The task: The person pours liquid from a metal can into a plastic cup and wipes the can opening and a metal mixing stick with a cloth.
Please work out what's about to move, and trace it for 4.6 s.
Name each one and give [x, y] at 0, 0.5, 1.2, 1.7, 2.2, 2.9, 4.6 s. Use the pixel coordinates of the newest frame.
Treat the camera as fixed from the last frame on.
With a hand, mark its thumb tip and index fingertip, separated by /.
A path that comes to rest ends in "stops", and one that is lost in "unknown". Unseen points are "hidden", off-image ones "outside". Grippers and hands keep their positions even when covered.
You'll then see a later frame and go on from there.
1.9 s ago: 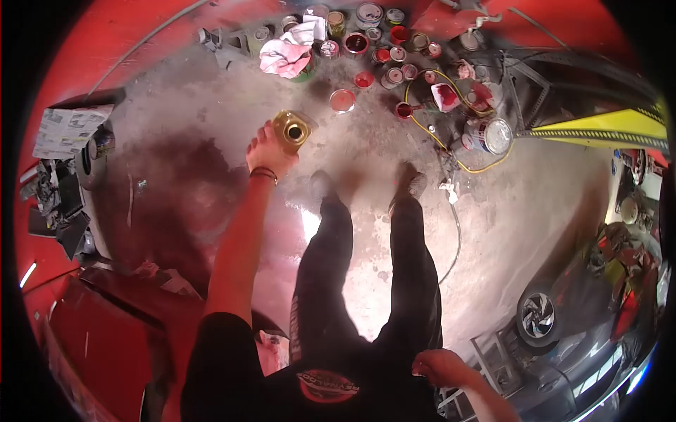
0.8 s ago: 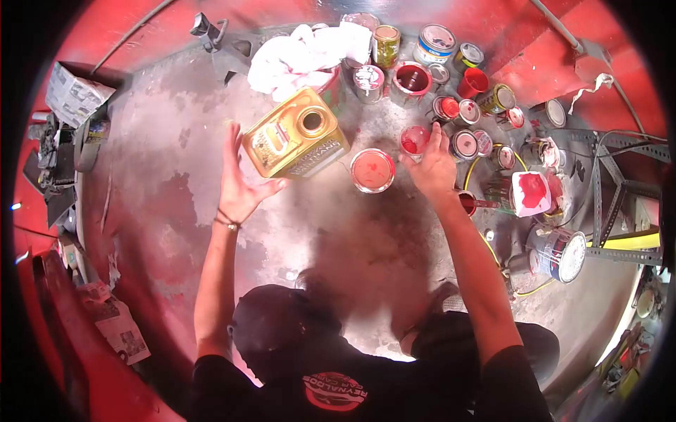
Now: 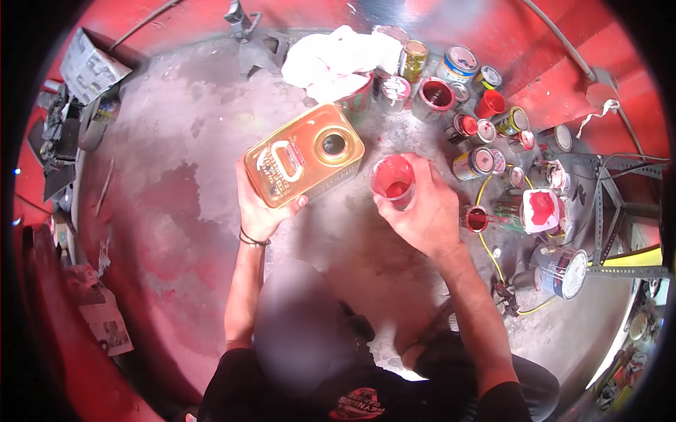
gold rectangular metal thinner can: [306, 156] [240, 200] [228, 216] [226, 216] [280, 167] [374, 108] [374, 113]
clear plastic cup with red paint residue: [393, 179] [324, 210] [312, 212] [307, 211] [357, 208] [453, 186] [478, 239]
left hand: [308, 198]/[264, 149] [242, 256]/[172, 195] [244, 261]/[190, 205] [240, 258]/[202, 199] [277, 217]/[226, 159] [381, 142]/[336, 99] [277, 143]/[260, 141]
right hand: [387, 196]/[409, 157] [327, 219]/[345, 171] [315, 221]/[326, 177] [312, 218]/[319, 177] [351, 219]/[377, 177] [441, 211]/[463, 173] [480, 245]/[487, 204]

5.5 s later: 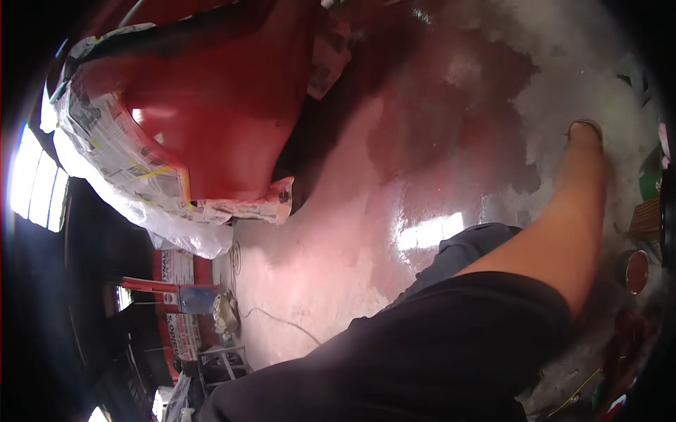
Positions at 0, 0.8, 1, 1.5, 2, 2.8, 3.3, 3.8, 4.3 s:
clear plastic cup with red paint residue: [632, 329] hidden hidden hidden hidden hidden hidden [605, 393] [608, 381]
left hand: [599, 149]/[589, 133] [581, 126]/[566, 90] [574, 123]/[568, 117] [576, 120]/[564, 123] [584, 123]/[573, 126] [625, 138]/[616, 129] [628, 142]/[621, 134] [631, 152]/[622, 141] [627, 151]/[618, 141]

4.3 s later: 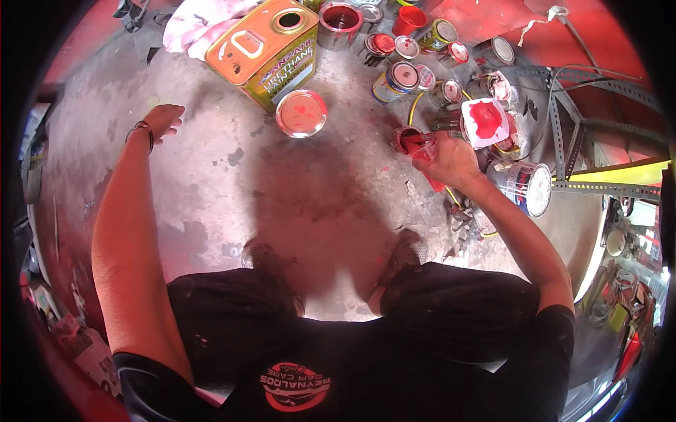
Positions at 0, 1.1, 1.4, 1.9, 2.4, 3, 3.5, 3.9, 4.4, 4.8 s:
clear plastic cup with red paint residue: [425, 151] [355, 99] stops
metal mixing stick: [431, 136] [431, 136] [431, 136] [431, 136] [433, 140] [435, 140] [447, 146] stops
left hand: [184, 107]/[180, 109] [162, 118]/[161, 121] [166, 128]/[165, 130] [282, 164]/[292, 137] [298, 136]/[332, 97] [300, 140]/[327, 104] [304, 133]/[318, 103] [301, 115]/[298, 107] [305, 136]/[297, 126] [305, 143]/[294, 129]
right hand: [420, 163]/[439, 145] [351, 114]/[368, 85] [359, 120]/[377, 92] [448, 157]/[445, 162] [442, 138]/[436, 140] [447, 138]/[442, 139] [476, 148]/[468, 146] [478, 159]/[468, 157] [479, 160]/[468, 158] [475, 152]/[466, 152]

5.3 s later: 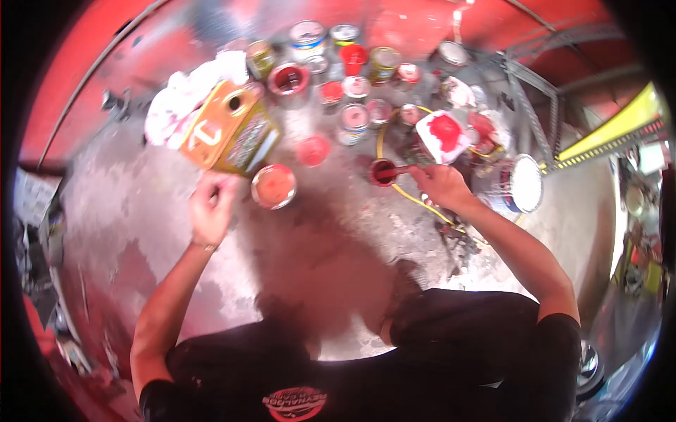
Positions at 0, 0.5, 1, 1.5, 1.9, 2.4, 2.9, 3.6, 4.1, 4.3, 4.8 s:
gold rectangular metal thinner can: [229, 129] [230, 135] [230, 140] [231, 134] [229, 133] [230, 134] [231, 136] [217, 145] [180, 188] [167, 212] [155, 238]
white paper paint strainer stained red: [444, 134] [461, 131] [454, 121] [447, 119] [457, 110] [359, 51] stops
small paint-stained white rag: [456, 91] [456, 91] [456, 91] [456, 91] [456, 91] [456, 91] [456, 91] [491, 60] [248, 141] [203, 179] [194, 196]
left hand: [234, 181]/[227, 184] [228, 169]/[196, 144] [225, 173]/[200, 152] [231, 171]/[198, 144] [232, 170]/[197, 143] [232, 169]/[202, 144] [236, 166]/[206, 142] [223, 180]/[191, 152] [190, 228]/[145, 203] [179, 247]/[135, 222] [168, 255]/[127, 228]
right hand: [416, 165]/[423, 174] [455, 93]/[461, 93] [452, 124]/[462, 138] [460, 127]/[462, 113] [465, 98]/[465, 98] [389, 47]/[391, 53] [451, 59]/[464, 63] [505, 71]/[502, 66] [249, 130]/[246, 124] [197, 180]/[190, 174] [191, 193]/[181, 186]

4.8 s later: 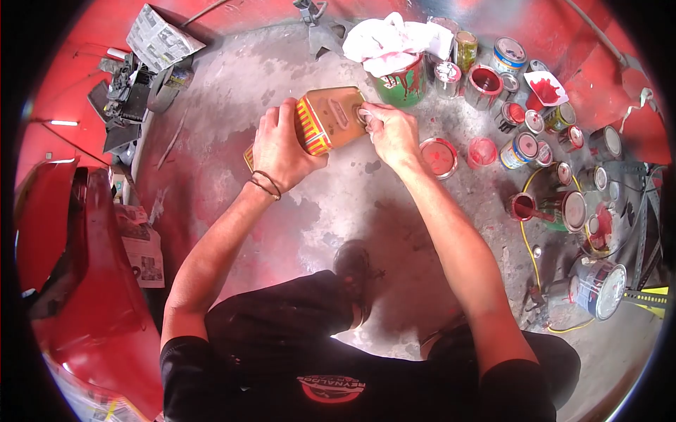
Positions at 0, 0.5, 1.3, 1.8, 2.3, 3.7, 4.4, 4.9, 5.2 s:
gold rectangular metal thinner can: [315, 127] [325, 122] [362, 99] [418, 87] [412, 101] stops
metal mixing stick: [537, 212] [537, 212] [537, 212] [537, 212] [537, 212] [537, 213] [560, 182] [546, 158] [556, 170]
small paint-stained white rag: [370, 119] [380, 119] [414, 109] [490, 91] [554, 116] [511, 195] [565, 190] [562, 168] [564, 170]
left hand: [318, 149]/[296, 101] [331, 144]/[314, 92] [365, 122]/[352, 70] [418, 113]/[393, 69] [391, 148]/[379, 140] [504, 184]/[512, 179] [542, 176]/[561, 178] [556, 171]/[559, 163] [558, 177]/[563, 173]
right hand: [371, 115]/[364, 103] [384, 119]/[376, 108] [416, 104]/[409, 96] [496, 84]/[484, 69] [565, 104]/[546, 93] [552, 225]/[552, 223] [569, 215]/[558, 222] [571, 198]/[552, 200] [570, 189]/[566, 177]

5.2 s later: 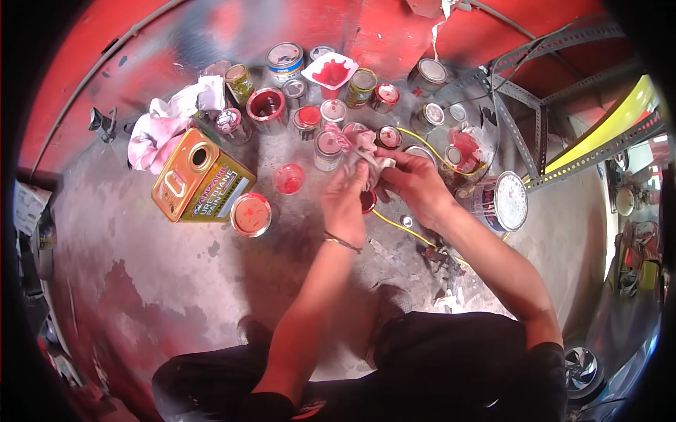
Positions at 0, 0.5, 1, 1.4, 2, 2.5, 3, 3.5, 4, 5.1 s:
metal mixing stick: [359, 154] [323, 150] [344, 146] [335, 157] [342, 144] [342, 145] [353, 183] [344, 133] [340, 156] [348, 164]
small paint-stained white rag: [362, 153] [334, 149] [353, 142] [346, 152] [343, 138] [344, 143] [288, 119] [330, 135] [326, 130] [320, 123]
left hand: [361, 164]/[366, 154] [325, 149]/[326, 141] [358, 154]/[362, 152] [337, 146]/[349, 143] [340, 137]/[341, 131] [344, 142]/[342, 132] [298, 119]/[293, 108] [311, 149]/[325, 131] [330, 136]/[331, 124] [321, 117]/[321, 107]
right hand: [382, 165]/[373, 154] [363, 184]/[358, 193] [366, 180]/[369, 193] [362, 189]/[363, 198] [356, 182]/[362, 197] [355, 181]/[361, 194] [364, 204]/[367, 218] [362, 163]/[363, 183] [353, 186]/[358, 199] [363, 195]/[365, 211]

